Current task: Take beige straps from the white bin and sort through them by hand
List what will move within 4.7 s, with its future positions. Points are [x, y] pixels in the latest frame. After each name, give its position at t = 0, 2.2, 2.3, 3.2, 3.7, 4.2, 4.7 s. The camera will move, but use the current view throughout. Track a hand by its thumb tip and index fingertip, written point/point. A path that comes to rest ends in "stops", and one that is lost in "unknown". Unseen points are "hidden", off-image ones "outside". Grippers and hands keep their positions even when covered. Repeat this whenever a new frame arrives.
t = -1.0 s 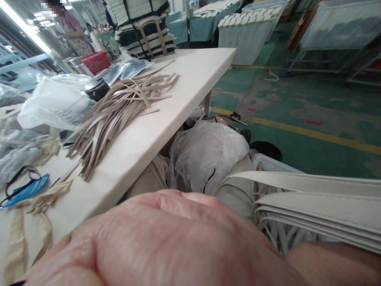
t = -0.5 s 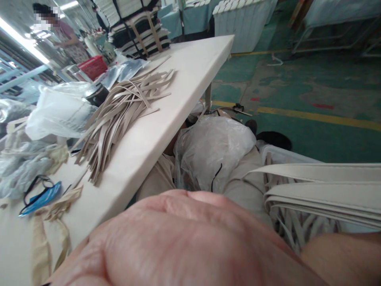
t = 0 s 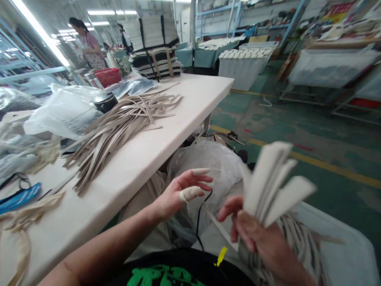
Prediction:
bundle of beige straps: [275, 203] hidden [266, 212] [250, 205] [218, 189] [219, 171] [225, 176]
clear plastic strip: hidden [202, 189] [202, 189] [202, 180] [205, 194] [205, 190] [208, 193]
left hand: [191, 192]/[200, 180] [194, 182]/[195, 184] [197, 187]/[198, 188] [197, 179]/[196, 183] [200, 200]/[202, 200] [208, 203]/[204, 207] [209, 197]/[206, 198]

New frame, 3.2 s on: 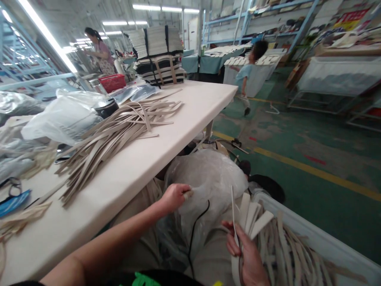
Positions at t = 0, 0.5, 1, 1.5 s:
bundle of beige straps: [248, 230] [212, 209] [214, 188] [221, 193]
clear plastic strip: [195, 196] [197, 213] [197, 210] [201, 212]
left hand: [191, 194]/[190, 198] [192, 219]/[194, 219] [197, 228]/[195, 230] [200, 218]/[198, 217]
right hand: [235, 223]/[228, 224] [201, 204]/[199, 210] [201, 178]/[202, 182] [209, 180]/[211, 186]

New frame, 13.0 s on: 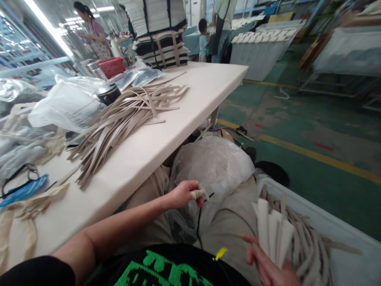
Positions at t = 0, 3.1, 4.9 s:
bundle of beige straps: [274, 242] [219, 209] hidden
left hand: [207, 193]/[202, 198] [198, 194]/[202, 200] unknown

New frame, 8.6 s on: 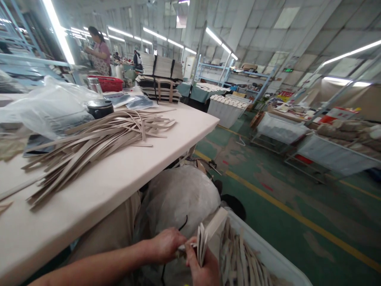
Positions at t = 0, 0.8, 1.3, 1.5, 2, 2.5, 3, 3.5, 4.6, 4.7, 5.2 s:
bundle of beige straps: [204, 248] [219, 239] [226, 235] [179, 225] [189, 237] [192, 214] [212, 225] [221, 210] [187, 228] [185, 233] [175, 238]
clear plastic strip: hidden hidden hidden hidden hidden hidden [190, 214] [187, 217] [168, 226] [161, 216] [162, 216]
left hand: [186, 257]/[184, 257] [174, 203]/[176, 193] [168, 179]/[171, 178] [168, 175]/[171, 178] [174, 182]/[177, 184] [172, 178]/[173, 190] [184, 246]/[189, 236] [169, 236]/[169, 243] [170, 228]/[168, 235] [168, 219]/[167, 225] [168, 219]/[166, 229]

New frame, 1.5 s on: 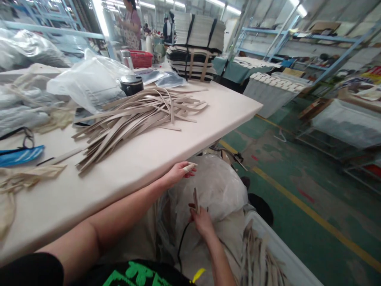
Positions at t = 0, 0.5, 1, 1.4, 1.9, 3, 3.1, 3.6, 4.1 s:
bundle of beige straps: [199, 214] [207, 227] [215, 209] [243, 232] [255, 218] [211, 223] [208, 228] [198, 231] [207, 237]
clear plastic strip: hidden hidden hidden [217, 212] [213, 213] [190, 217] [185, 206] [186, 206] [182, 201]
left hand: [196, 165]/[197, 167] [202, 173]/[204, 175] [200, 170]/[199, 182] [210, 247]/[214, 234] [194, 230]/[191, 234] [194, 221]/[190, 224] [193, 212]/[190, 215] [193, 211]/[189, 219] [187, 199]/[184, 201]
right hand: [191, 207]/[190, 206] [174, 204]/[176, 205] [198, 202]/[197, 205] [220, 223]/[217, 221] [236, 205]/[234, 204] [199, 218]/[196, 229] [196, 226]/[193, 238] [192, 228]/[183, 236] [198, 235]/[194, 249]

